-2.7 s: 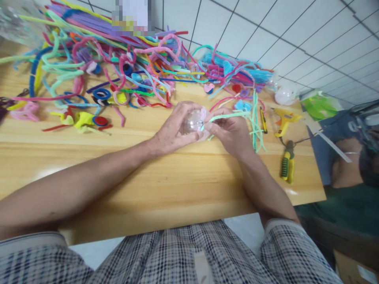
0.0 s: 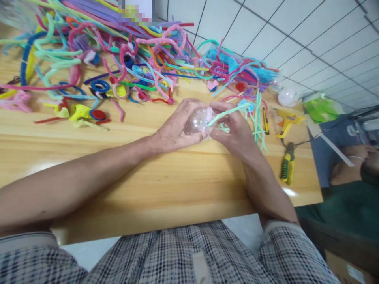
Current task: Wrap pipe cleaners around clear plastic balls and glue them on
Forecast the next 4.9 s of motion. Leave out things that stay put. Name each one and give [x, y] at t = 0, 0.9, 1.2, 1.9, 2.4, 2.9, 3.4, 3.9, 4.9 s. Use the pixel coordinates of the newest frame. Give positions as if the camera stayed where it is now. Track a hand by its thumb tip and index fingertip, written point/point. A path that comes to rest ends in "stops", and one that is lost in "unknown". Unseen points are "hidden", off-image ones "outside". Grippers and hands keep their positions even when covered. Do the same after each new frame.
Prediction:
right hand: [203, 130]/[206, 109] [204, 129]/[207, 113] [205, 129]/[208, 111] [207, 127]/[209, 106] [206, 127]/[209, 105] [217, 113]/[217, 108] [218, 115]/[223, 127] [210, 124]/[217, 128] [211, 128]/[223, 139]

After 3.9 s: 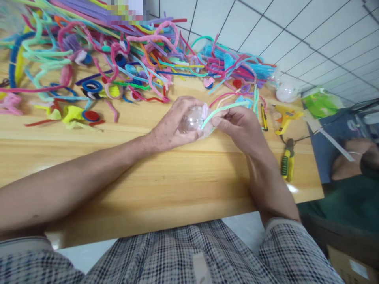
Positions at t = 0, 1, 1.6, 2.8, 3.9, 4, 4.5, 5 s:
right hand: [205, 121]/[213, 126] [206, 126]/[220, 137] [208, 131]/[209, 132] [210, 131]/[210, 136] [202, 125]/[211, 126] [201, 125]/[211, 125] [196, 126]/[210, 115] [197, 123]/[214, 119]

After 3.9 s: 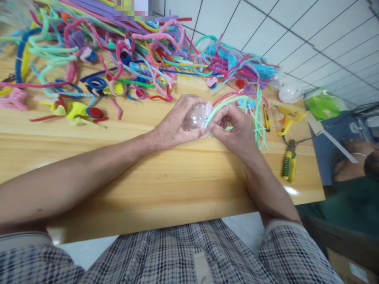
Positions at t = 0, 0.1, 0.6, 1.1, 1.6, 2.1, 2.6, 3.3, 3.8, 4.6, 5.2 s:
clear plastic ball with pink band: [197, 118] [198, 118] [198, 118] [199, 119] [200, 120] [201, 125] [203, 124] [203, 125] [203, 126] [203, 129] [205, 124]
long mint green pipe cleaner: [230, 100] [230, 101] [230, 106] [231, 104] [231, 102] [228, 102] [230, 98] [232, 99] [230, 100] [221, 101] [224, 99]
left hand: [205, 135]/[207, 105] [206, 135]/[207, 105] [207, 135]/[209, 106] [206, 136]/[208, 106] [205, 134]/[208, 108] [206, 140]/[212, 111] [206, 144]/[211, 106] [205, 143]/[211, 108] [205, 146]/[213, 111] [203, 157]/[213, 112] [203, 148]/[209, 101]
right hand: [205, 124]/[214, 125] [204, 124]/[215, 124] [199, 124]/[214, 114] [200, 122]/[217, 118] [211, 109]/[215, 117] [209, 108]/[217, 118] [212, 107]/[219, 118] [217, 107]/[224, 118] [213, 109]/[221, 118] [207, 110]/[207, 113] [208, 110]/[208, 105]

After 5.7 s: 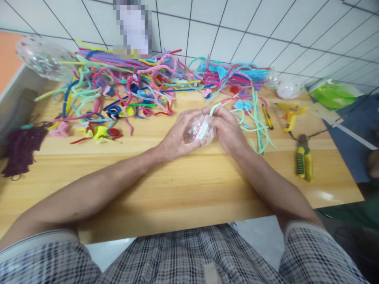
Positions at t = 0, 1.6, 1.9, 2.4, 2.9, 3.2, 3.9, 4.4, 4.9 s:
clear plastic ball with pink band: [199, 129] [199, 129] [202, 130] [202, 130] [198, 129] [198, 128] [197, 132] [205, 145] [207, 154]
long mint green pipe cleaner: [214, 108] [213, 111] [214, 110] [214, 110] [216, 109] [218, 107] [218, 108] [224, 118] [225, 123]
right hand: [205, 119]/[206, 116] [201, 120]/[206, 119] [202, 116]/[206, 116] [203, 119]/[207, 118] [200, 120]/[202, 117] [201, 120]/[202, 116] [201, 120]/[204, 119] [228, 87]/[224, 105] [228, 90]/[233, 115]

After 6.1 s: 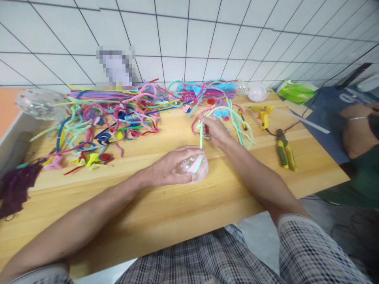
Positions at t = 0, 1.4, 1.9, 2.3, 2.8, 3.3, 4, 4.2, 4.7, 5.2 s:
clear plastic ball with pink band: [192, 166] [187, 154] [187, 152] [186, 153] [184, 149] [183, 147] stops
long mint green pipe cleaner: [201, 134] [198, 131] [203, 124] [201, 123] [198, 119] [195, 121] [194, 120] [194, 120] [199, 117] [200, 115]
left hand: [195, 179]/[205, 154] [193, 164]/[194, 140] [193, 162]/[191, 141] [191, 157]/[190, 140] [190, 156]/[188, 135] [190, 157]/[186, 134] [190, 159]/[188, 136] [191, 159]/[187, 135] [191, 162]/[187, 133] [190, 154]/[186, 134]
right hand: [194, 110]/[203, 127] [193, 121]/[193, 130] [191, 146]/[194, 145] [190, 141]/[194, 144] [184, 138]/[181, 130] [181, 137]/[181, 129] [182, 134]/[182, 128] [181, 134]/[183, 130] [182, 129]/[192, 132] [182, 127]/[191, 132]

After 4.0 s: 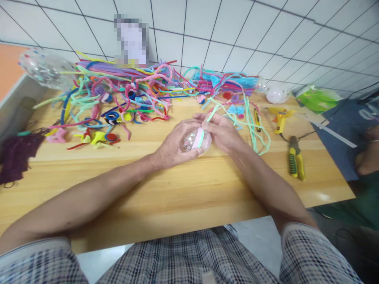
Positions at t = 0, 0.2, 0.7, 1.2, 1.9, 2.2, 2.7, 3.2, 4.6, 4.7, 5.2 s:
long mint green pipe cleaner: [213, 112] [213, 112] [218, 109] [219, 107] [221, 109] [221, 107] [218, 107] [217, 108] [216, 111] stops
left hand: [201, 152]/[204, 128] [203, 153]/[203, 127] [201, 156]/[202, 125] [202, 148]/[201, 125] [198, 142]/[196, 125] [196, 141]/[194, 122] [198, 140]/[196, 116] [198, 141]/[197, 120] [198, 142]/[196, 120] [197, 142]/[196, 120] [196, 145]/[196, 121]
right hand: [198, 124]/[197, 119] [197, 125]/[197, 120] [197, 119]/[205, 125] [198, 117]/[205, 124] [196, 120]/[198, 121] stops

